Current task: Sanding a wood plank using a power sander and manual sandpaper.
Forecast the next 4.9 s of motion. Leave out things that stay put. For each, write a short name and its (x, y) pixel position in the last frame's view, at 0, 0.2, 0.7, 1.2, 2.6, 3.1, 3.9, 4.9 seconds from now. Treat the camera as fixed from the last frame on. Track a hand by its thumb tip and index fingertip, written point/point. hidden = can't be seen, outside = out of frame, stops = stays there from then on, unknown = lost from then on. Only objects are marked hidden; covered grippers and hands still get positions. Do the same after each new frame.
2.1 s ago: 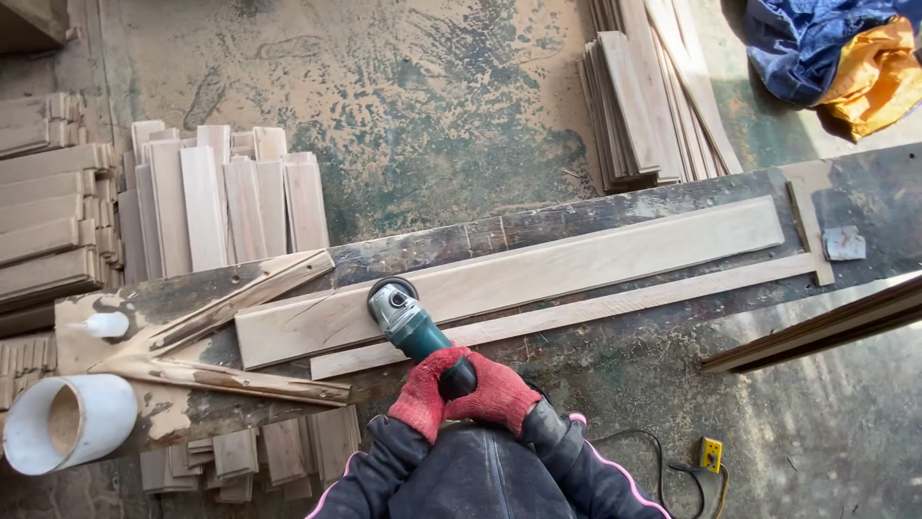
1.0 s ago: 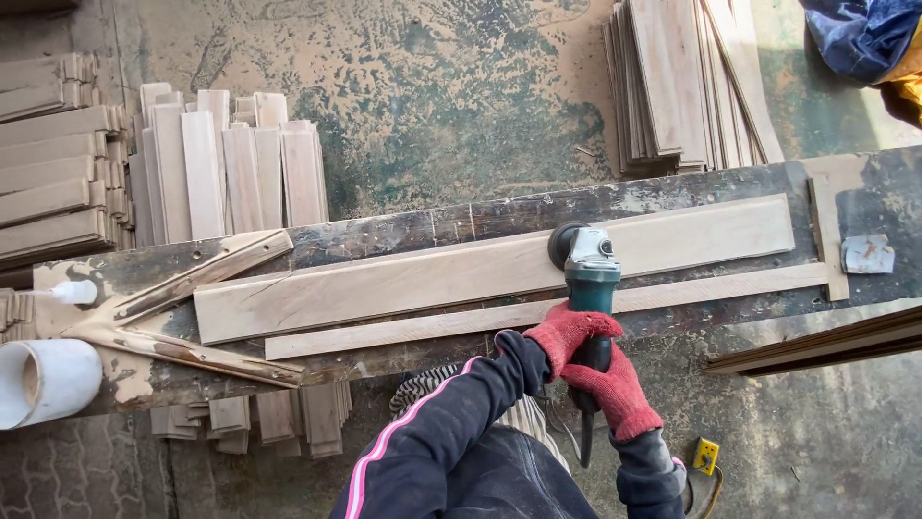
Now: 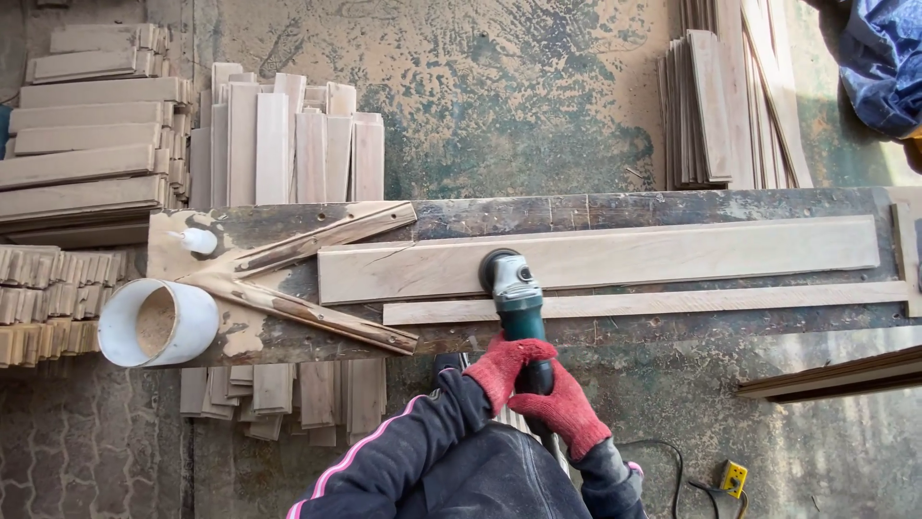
teal power sander: (520, 314) (491, 313) (611, 301) (660, 302) (561, 289) (710, 271) (560, 299) (557, 303)
left hand: (546, 351)/(542, 342) (521, 347)/(518, 336) (646, 339)/(636, 332) (693, 340)/(678, 328) (594, 321)/(590, 316) (756, 307)/(740, 301) (593, 334)/(588, 328) (580, 342)/(573, 329)
right hand: (518, 405)/(526, 374) (505, 404)/(504, 355) (599, 389)/(606, 364) (639, 386)/(642, 373) (589, 381)/(580, 334) (695, 358)/(696, 342) (562, 393)/(569, 355) (540, 395)/(549, 367)

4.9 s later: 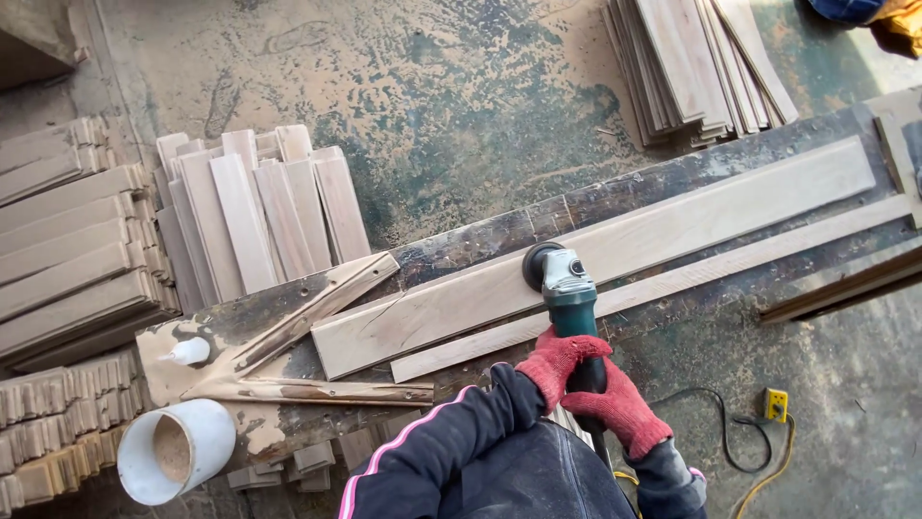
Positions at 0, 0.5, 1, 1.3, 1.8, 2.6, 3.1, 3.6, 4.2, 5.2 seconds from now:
teal power sander: (571, 308) (542, 336) (749, 327) outside outside outside outside outside outside outside
long wide wood plank: (602, 252) (602, 252) (602, 252) (602, 252) (602, 252) (602, 252) (629, 225) (626, 234) (515, 288) (562, 293)
small sandpaper piece: outside outside outside outside outside outside outside outside (883, 222) (701, 188)
left hand: (601, 348)/(592, 332) (525, 364)/(527, 352) (640, 351)/(646, 345) (835, 350)/(818, 335) (880, 282)/(880, 313) (876, 249)/(853, 240) (758, 214)/(714, 196) (751, 226)/(719, 200) (558, 246)/(523, 243) (567, 254)/(523, 238)
right hand: (572, 402)/(575, 371) (528, 421)/(520, 369) (675, 400)/(654, 352) (791, 377)/(766, 354) (916, 350)/(853, 318) (829, 309)/(796, 275) unknown

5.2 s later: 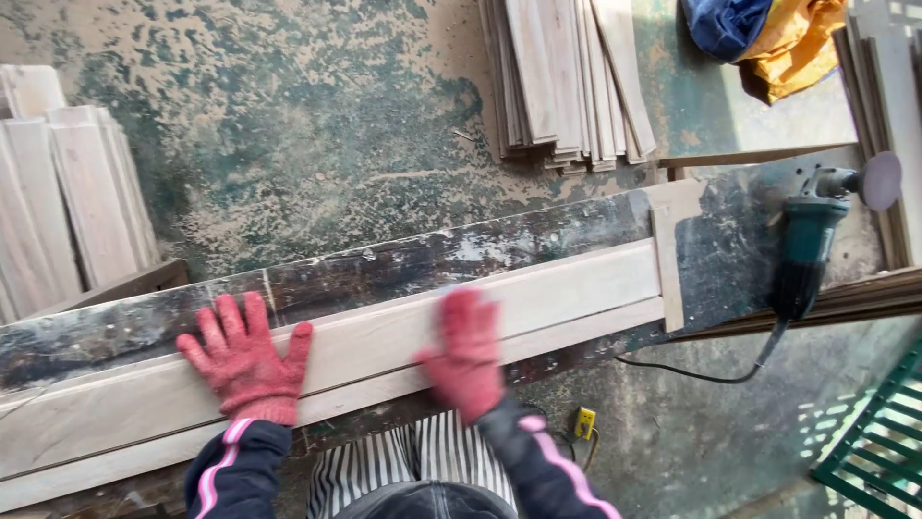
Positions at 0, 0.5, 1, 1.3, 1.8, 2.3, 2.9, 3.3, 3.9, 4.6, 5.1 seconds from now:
small sandpaper piece: (458, 297) (556, 276) (607, 266) (492, 297) (542, 311) (616, 293) (640, 287) (574, 290) (510, 308) (482, 313) (467, 302)
right hand: (410, 357)/(438, 296) (508, 318)/(536, 279) (559, 292)/(592, 260) (446, 352)/(446, 303) (484, 364)/(495, 314) (569, 324)/(591, 286) (590, 306)/(630, 269) (531, 320)/(559, 279) (461, 353)/(490, 298) (453, 358)/(459, 305) (441, 348)/(437, 303)

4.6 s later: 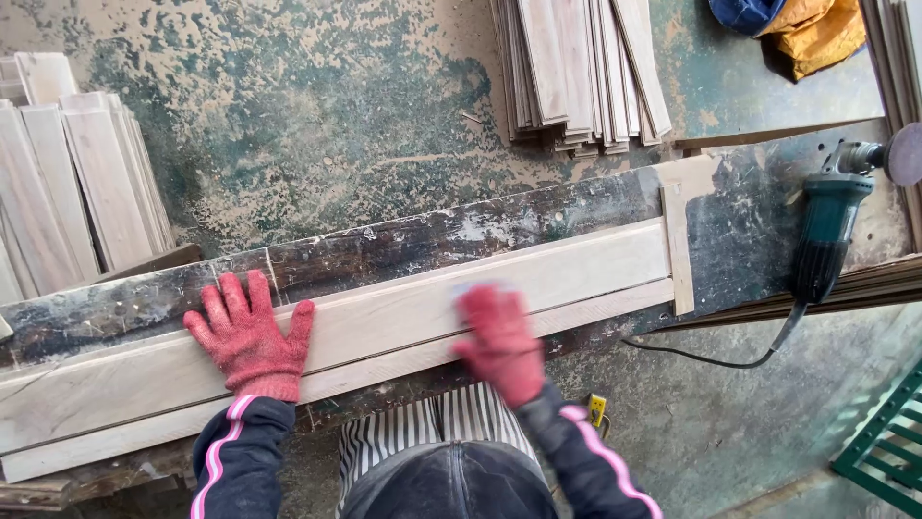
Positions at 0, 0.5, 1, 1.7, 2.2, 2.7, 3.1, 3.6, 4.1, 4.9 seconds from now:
small sandpaper piece: (475, 296) (453, 285) (389, 321) (648, 253) (607, 245) (563, 234) (637, 233) (660, 209) (652, 214) (650, 201)
right hand: (451, 345)/(457, 291) (439, 336)/(435, 289) (380, 401)/(370, 334) (611, 259)/(656, 245) (559, 262)/(602, 235) (523, 264)/(560, 226) (602, 245)/(636, 225) (627, 223)/(667, 202) (614, 228)/(659, 214) (649, 212)/(655, 219)

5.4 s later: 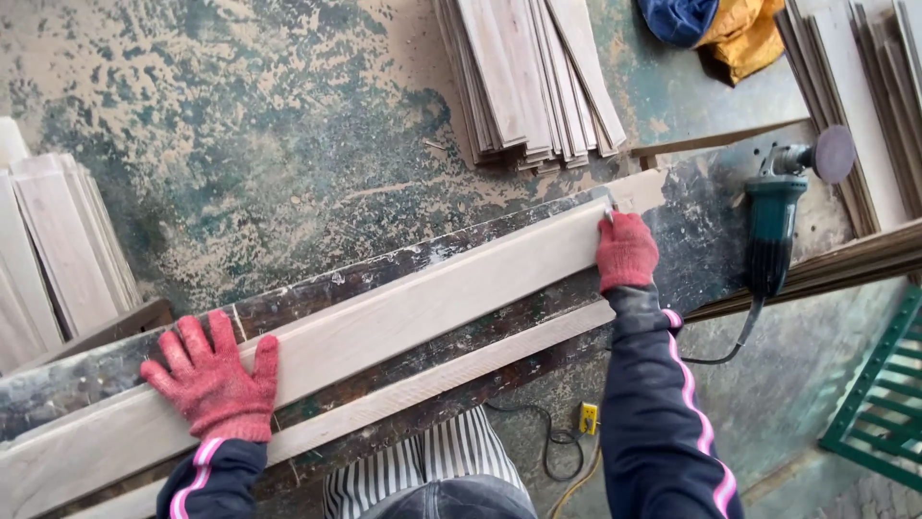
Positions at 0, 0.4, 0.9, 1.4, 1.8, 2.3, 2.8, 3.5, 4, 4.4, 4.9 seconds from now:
long wide wood plank: (300, 360) (298, 356) (301, 349) (299, 355) (314, 358) (296, 373) (320, 386) (275, 389) (276, 397) (252, 397) (212, 412)
small sandpaper piece: (608, 209) (608, 198) (617, 242) (616, 257) (460, 295) (552, 266) (391, 378) (247, 376) outside (228, 421) (230, 430)
left hand: (273, 338)/(214, 314) (274, 336)/(219, 309) (277, 333)/(220, 306) (273, 333)/(219, 308) (289, 340)/(230, 310) (287, 349)/(227, 317) (41, 440)/outside outside outside outside outside
right hand: (603, 220)/(611, 219) (606, 213)/(612, 214) (611, 244)/(619, 248) (609, 267)/(617, 254) (413, 343)/(449, 293) (522, 287)/(562, 250) (366, 412)/(398, 355) (228, 413)/(240, 352) outside (207, 477)/(212, 408) (225, 477)/(219, 416)

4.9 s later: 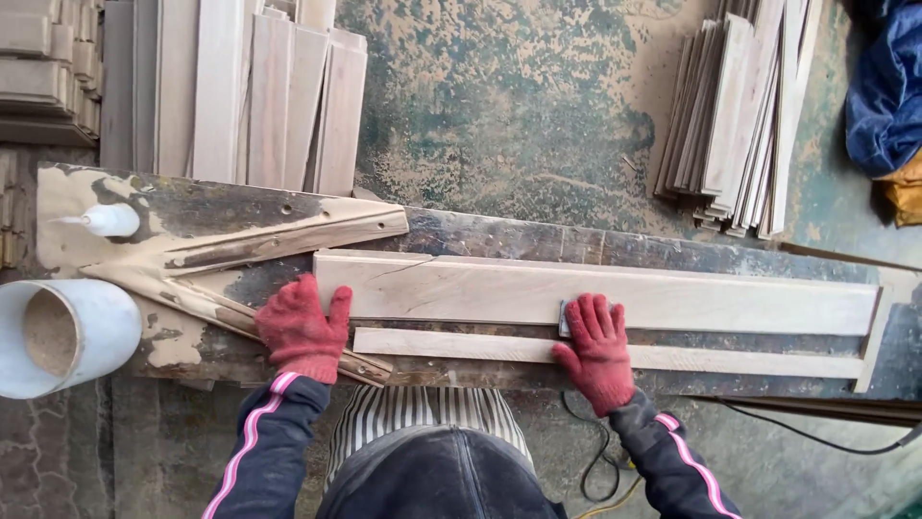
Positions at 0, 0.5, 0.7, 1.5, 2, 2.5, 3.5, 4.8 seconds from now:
long wide wood plank: (591, 298) (585, 300) (585, 298) (594, 308) (594, 302) (583, 301) (588, 298) (575, 313)
small sandpaper piece: (572, 317) (537, 321) (505, 311) (444, 277) (463, 270) (443, 265) (448, 263) (594, 286)
left hand: (349, 293)/(310, 279) (353, 294)/(313, 277) (350, 293)/(310, 275) (353, 297)/(313, 279) (352, 296)/(311, 281) (353, 296)/(310, 280) (353, 298)/(313, 282) (328, 300)/(297, 301)
right hand: (550, 350)/(567, 304) (521, 366)/(526, 310) (487, 370)/(487, 311) (409, 318)/(435, 262) (431, 304)/(441, 270) (447, 270)/(450, 271) (460, 271)/(451, 271) (599, 301)/(590, 291)

